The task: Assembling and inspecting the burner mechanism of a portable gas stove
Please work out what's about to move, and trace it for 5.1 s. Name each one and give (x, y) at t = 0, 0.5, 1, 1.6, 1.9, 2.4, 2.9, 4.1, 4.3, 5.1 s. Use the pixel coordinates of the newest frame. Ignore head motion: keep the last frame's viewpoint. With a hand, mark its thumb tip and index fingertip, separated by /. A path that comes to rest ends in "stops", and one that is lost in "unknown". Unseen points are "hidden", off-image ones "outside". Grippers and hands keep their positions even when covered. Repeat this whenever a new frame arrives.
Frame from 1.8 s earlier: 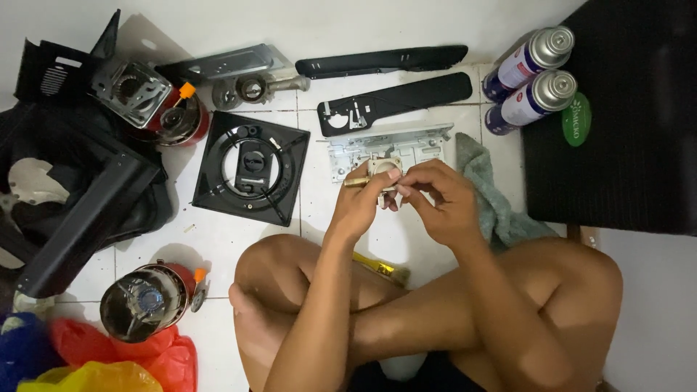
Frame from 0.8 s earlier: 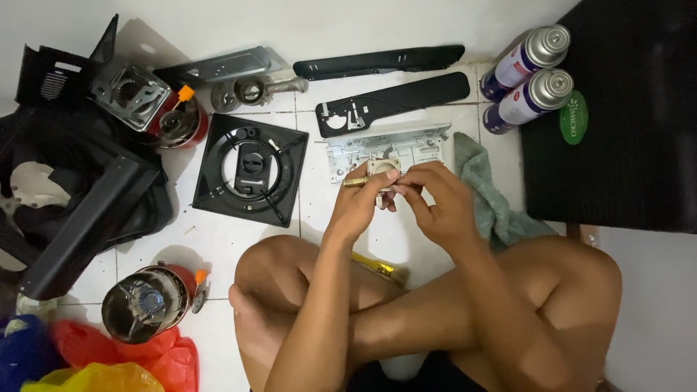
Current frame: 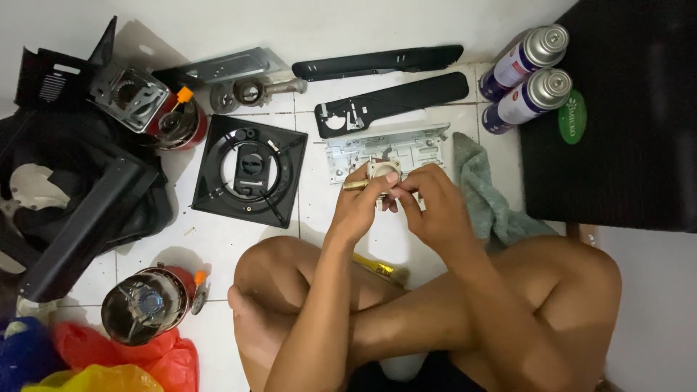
left hand: (396, 174)/(396, 186) (392, 172)/(395, 181) (394, 170)/(395, 183) (386, 164)/(388, 179) (392, 166)/(392, 179) (391, 167)/(393, 182) (398, 169)/(399, 182) (390, 169)/(394, 179) (394, 167)/(399, 178) (387, 166)/(394, 171)
right hand: (395, 187)/(401, 192) (410, 181)/(406, 182) (399, 184)/(400, 184) (411, 172)/(409, 174) (401, 177)/(398, 177) (401, 181)/(395, 181) (405, 182)/(403, 182) (420, 168)/(415, 182) (404, 179)/(402, 183) (414, 172)/(412, 178)

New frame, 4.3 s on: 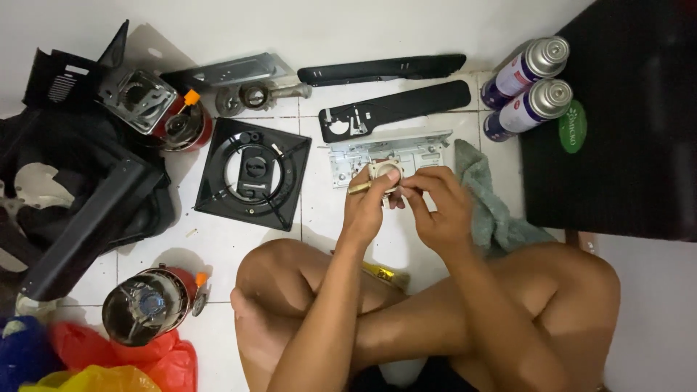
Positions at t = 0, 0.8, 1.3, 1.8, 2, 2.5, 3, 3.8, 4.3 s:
metal gas regulator valve with brass stem: (383, 176) (381, 176) (388, 179) (390, 189) (390, 192) (394, 195) (390, 194) (388, 201) (356, 190)
left hand: (397, 170)/(401, 182) (390, 169)/(396, 175) (396, 177)/(395, 164) (396, 191)/(405, 175) (394, 194)/(401, 185) (402, 195)/(404, 194) (398, 193)/(404, 192) (396, 205)/(399, 197) (366, 188)/(373, 189)
right hand: (406, 183)/(404, 186) (417, 176)/(414, 181) (413, 177)/(411, 185) (392, 211)/(401, 165) (389, 207)/(393, 170) (391, 211)/(396, 177) (390, 210)/(396, 185) (384, 217)/(394, 184) (372, 222)/(369, 210)

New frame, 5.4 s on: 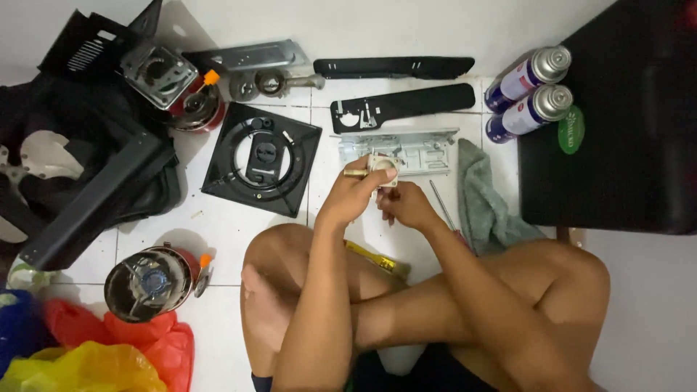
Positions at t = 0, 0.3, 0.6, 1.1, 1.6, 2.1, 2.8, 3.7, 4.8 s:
metal gas regulator valve with brass stem: (381, 170) (370, 159) (364, 160) (365, 161) (374, 163) (371, 160) (376, 159) (373, 162) (386, 176)
yellow paintbrush: (375, 258) (375, 258) (375, 258) (383, 265) (389, 259) (395, 254) stops
left hand: (396, 174)/(391, 179) (385, 159)/(382, 167) (374, 160)/(376, 166) (377, 159)/(379, 164) (387, 163)/(385, 169) (385, 158)/(381, 169) (389, 161)/(385, 170) (389, 160)/(384, 171) (400, 179)/(398, 185)
right hand: (382, 205)/(385, 207) (377, 209)/(376, 206) (363, 213)/(360, 210) (338, 234)/(339, 226) (337, 229)/(340, 235) (367, 217)/(371, 222) (364, 211)/(363, 211) (359, 222)/(359, 219) (408, 182)/(408, 183)

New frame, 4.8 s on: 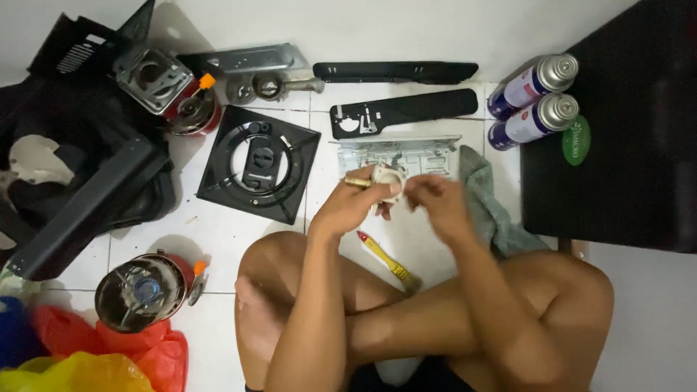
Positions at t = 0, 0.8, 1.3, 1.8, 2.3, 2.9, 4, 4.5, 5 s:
metal gas regulator valve with brass stem: (386, 184) (408, 197) (409, 201) stops
left hand: (400, 188)/(398, 193) (422, 208)/(420, 211) (421, 210)/(420, 214) (424, 209)/(421, 215) (425, 210)/(421, 216) (422, 210)/(416, 216) stops
right hand: (408, 187)/(408, 188) (418, 192)/(418, 187) (421, 191)/(421, 188) (419, 190)/(419, 187) (423, 189)/(424, 187) (424, 192)/(421, 187) (423, 191)/(418, 187) (424, 188)/(418, 185) (430, 189)/(423, 183)

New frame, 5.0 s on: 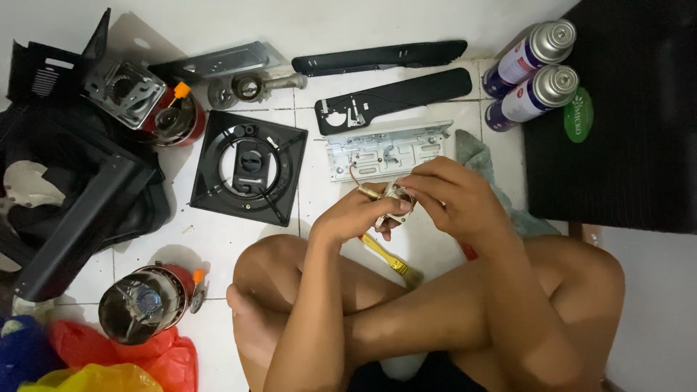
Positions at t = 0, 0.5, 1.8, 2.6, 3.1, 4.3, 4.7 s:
metal gas regulator valve with brass stem: (395, 201) (393, 203) (395, 214) (394, 212) (393, 190) (398, 181) (405, 194)
left hand: (403, 208)/(404, 210) (407, 208)/(406, 214) (399, 216)/(399, 227) (405, 216)/(403, 225) (418, 201)/(406, 203) (418, 184)/(408, 172) (424, 196)/(424, 199)
right hand: (412, 188)/(402, 183) (405, 190)/(399, 188) (405, 198)/(392, 193) (406, 199)/(400, 196) (412, 187)/(406, 184) (413, 172)/(406, 173) (413, 175)/(408, 174)

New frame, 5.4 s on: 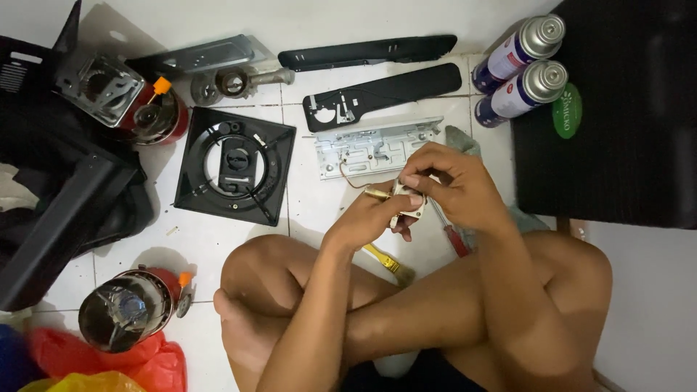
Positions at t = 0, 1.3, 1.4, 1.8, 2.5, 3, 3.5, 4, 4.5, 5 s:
metal gas regulator valve with brass stem: (405, 201) (404, 201) (404, 201) (403, 201) (408, 203) (395, 193) stops
left hand: (417, 200)/(420, 202) (420, 201)/(418, 206) (419, 202)/(418, 206) (418, 204)/(418, 208) (418, 208)/(417, 213) (415, 204)/(411, 209) (414, 201)/(409, 209) stops
right hand: (408, 180)/(403, 176) (407, 184)/(402, 180) (409, 183)/(401, 180) (412, 186)/(406, 182) (418, 185)/(407, 178) (406, 184)/(405, 179) (409, 184)/(405, 183) (408, 183)/(411, 185) (417, 171)/(422, 180) (410, 184)/(408, 183)

